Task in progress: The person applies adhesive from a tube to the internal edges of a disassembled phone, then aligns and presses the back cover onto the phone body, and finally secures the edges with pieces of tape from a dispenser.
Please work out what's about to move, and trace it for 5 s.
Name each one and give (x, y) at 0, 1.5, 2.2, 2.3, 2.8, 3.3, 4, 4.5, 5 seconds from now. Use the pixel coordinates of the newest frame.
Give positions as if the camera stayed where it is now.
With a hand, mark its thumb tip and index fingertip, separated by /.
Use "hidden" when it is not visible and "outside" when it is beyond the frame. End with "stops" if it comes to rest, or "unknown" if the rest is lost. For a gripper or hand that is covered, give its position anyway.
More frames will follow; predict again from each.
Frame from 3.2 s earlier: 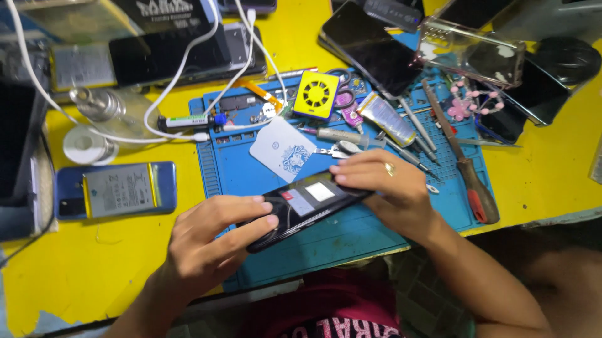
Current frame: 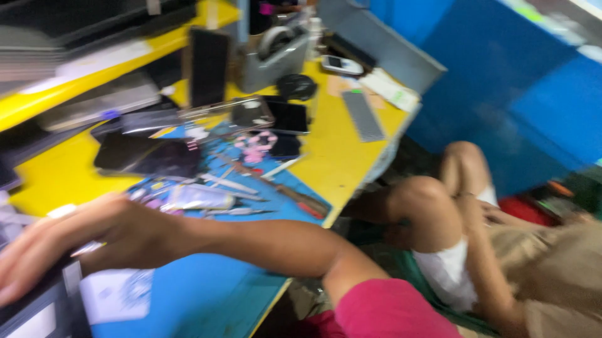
black smartphone with stickers on its back: (45, 305) outside (123, 327) (134, 322) (153, 316) (170, 318) (142, 304) (170, 326) (173, 300)
left hand: (85, 333)/(114, 306) (77, 317)/(76, 265) (95, 300)/(91, 287) (109, 300)/(102, 288) (161, 316)/(148, 293) (150, 314)/(157, 291) (132, 314)/(108, 296) (148, 314)/(143, 286) (148, 313)/(135, 303)
right hand: (87, 271)/(45, 274) outside outside outside (178, 292)/(162, 277) (183, 275)/(184, 270) outside/(154, 298) outside/(180, 304) (205, 298)/(199, 267)

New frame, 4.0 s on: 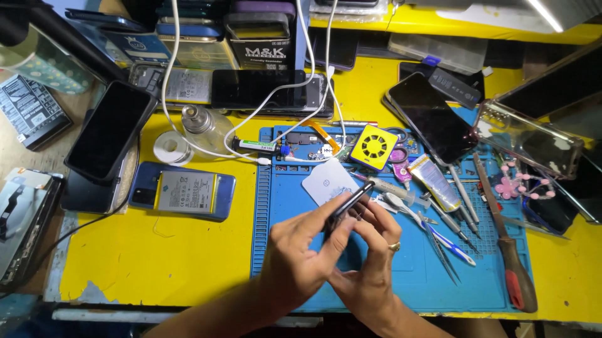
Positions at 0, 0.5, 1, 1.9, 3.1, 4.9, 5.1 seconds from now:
black smartphone with stickers on its back: (348, 221) (353, 257) (349, 232) (330, 236) (298, 213) (260, 241) (259, 245)
gray tape dispenser: (585, 115) (585, 115) (585, 115) (585, 115) outside (502, 255) (389, 277)
left hand: (349, 226)/(345, 197) (359, 238)/(361, 210) (351, 233)/(345, 215) (319, 208)/(319, 211) (303, 177)/(302, 176) (278, 212)/(285, 215) (277, 214)/(284, 219)
right hand: (317, 250)/(355, 224) (341, 303)/(366, 247) (356, 247)/(371, 222) (350, 253)/(364, 243) (564, 88)/(595, 89) outside/(531, 333) outside

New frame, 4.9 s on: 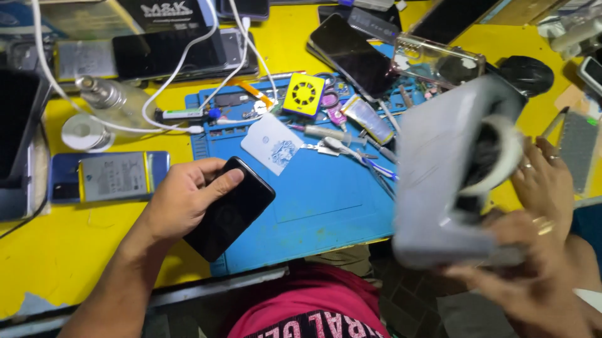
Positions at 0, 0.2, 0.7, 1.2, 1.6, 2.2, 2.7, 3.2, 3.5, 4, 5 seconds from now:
black smartphone with stickers on its back: (229, 209) (228, 213) (248, 227) (291, 229) (299, 235) (304, 245) (307, 255) stops
gray tape dispenser: (456, 174) (360, 215) (320, 175) (319, 152) stops
piece of clear tape: hidden hidden hidden hidden (369, 229) (372, 233) (335, 261) (328, 258) (326, 260) (328, 259) (333, 249)
left hand: (241, 176)/(250, 179) (240, 178)/(249, 183) (264, 195)/(268, 201) (309, 217)/(304, 227) (319, 225)/(305, 233) (322, 237)/(310, 243) (323, 248)/(315, 252) (321, 251)/(310, 254) (322, 259)/(293, 249) (324, 254)/(300, 253) (328, 247)/(323, 255)
right hand: (455, 270)/(487, 235) (386, 305)/(386, 272) (359, 250)/(354, 214) (360, 225)/(362, 220) (369, 234)/(371, 233) (371, 232)/(372, 225) (344, 259)/(348, 260) (331, 256)/(334, 262) (329, 257)/(333, 263) (331, 259)/(336, 264) (335, 244)/(328, 251)

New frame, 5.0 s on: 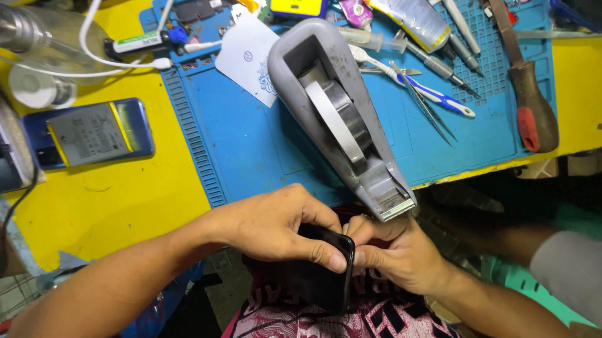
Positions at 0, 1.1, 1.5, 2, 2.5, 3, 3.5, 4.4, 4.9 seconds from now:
black smartphone with stickers on its back: (318, 268) (257, 258) (264, 252) (265, 235) (271, 226) (283, 225) (289, 233) (295, 238) (296, 249)
piece of clear tape: hidden hidden hidden hidden hidden (403, 229) (404, 216) (318, 264) (312, 256)
left hand: (342, 266)/(338, 261) (249, 189)/(272, 222) (254, 213)/(268, 197) (255, 216)/(262, 178) (270, 224)/(275, 186) (296, 229)/(291, 182) (300, 236)/(299, 195) (307, 260)/(312, 206) (300, 254)/(315, 213)
right hand: (353, 256)/(345, 258) (300, 245)/(290, 214) (417, 222)/(419, 180) (389, 223)/(390, 213) (395, 220)/(400, 218) (406, 236)/(408, 233) (403, 208)/(403, 204) (326, 264)/(332, 264) (322, 258)/(322, 257)

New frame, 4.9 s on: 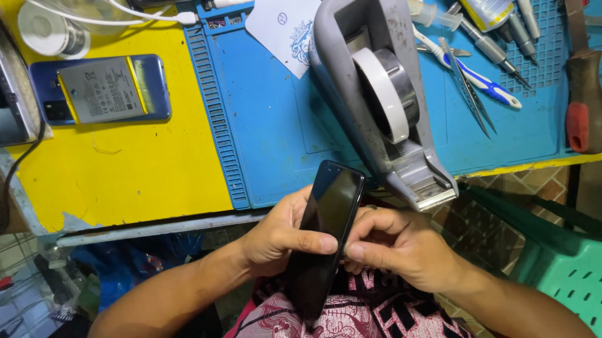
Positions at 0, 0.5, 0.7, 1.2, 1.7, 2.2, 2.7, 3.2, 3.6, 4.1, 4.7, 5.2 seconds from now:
black smartphone with stickers on its back: (325, 239) (324, 241) (313, 244) (308, 222) (304, 209) (302, 194) (314, 202) (320, 210) (319, 210) (318, 207) (321, 207) (310, 210)
piece of clear tape: (340, 248) (329, 238) (320, 231) hidden hidden hidden hidden hidden hidden hidden hidden hidden
piece of clear tape: hidden hidden hidden hidden hidden hidden (446, 219) (449, 216) (381, 251) (336, 274) (334, 269) (316, 268)
left hand: (333, 246)/(345, 204) (323, 231)/(334, 212) (310, 229)/(329, 220) (307, 238)/(325, 180) (303, 236)/(317, 210) (290, 216)/(310, 215) (322, 252)/(323, 220) (332, 266)/(329, 231) (329, 268)/(328, 224) (322, 268)/(322, 221) (324, 258)/(322, 222) (301, 258)/(323, 235)
right hand: (350, 251)/(349, 249) (333, 237)/(340, 242) (326, 226)/(345, 231) (409, 292)/(432, 285) (436, 221)/(435, 193) (439, 199)/(451, 193) (452, 225)/(452, 224) (448, 208)/(446, 199) (394, 251)/(397, 259) (343, 276)/(349, 278) (342, 274)/(348, 270) (319, 272)/(323, 270)

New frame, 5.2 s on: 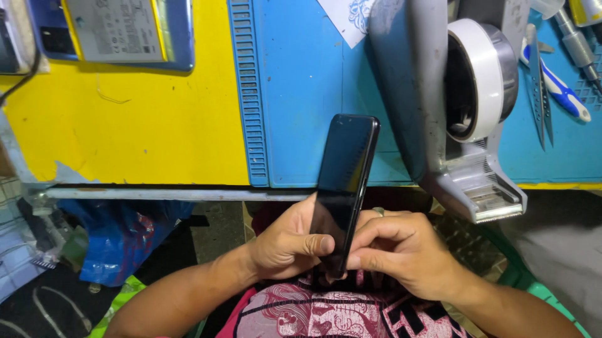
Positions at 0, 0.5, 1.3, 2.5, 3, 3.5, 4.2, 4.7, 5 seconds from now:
black smartphone with stickers on its back: (343, 195) (331, 193) (317, 241) (336, 235) (355, 235) (359, 239) (367, 241) stops
piece of clear tape: (343, 255) (325, 238) hidden hidden hidden hidden hidden hidden hidden
piece of clear tape: hidden hidden hidden hidden (490, 220) (472, 206) (413, 240) (408, 240) (408, 238)
left hand: (333, 244)/(350, 223) (316, 248)/(343, 222) (283, 189)/(295, 170) (342, 191)/(327, 172) (376, 200)/(355, 186) (390, 211)/(367, 196) (402, 236)/(379, 206) (408, 245)/(386, 206) (404, 234)/(382, 209)
right hand: (345, 260)/(348, 258) (337, 226)/(349, 225) (352, 325)/(360, 274) (492, 219)/(501, 219) (496, 234)/(494, 231) (477, 196)/(475, 195) (416, 241)/(424, 247) (411, 241)/(421, 246) (411, 243)/(422, 246)

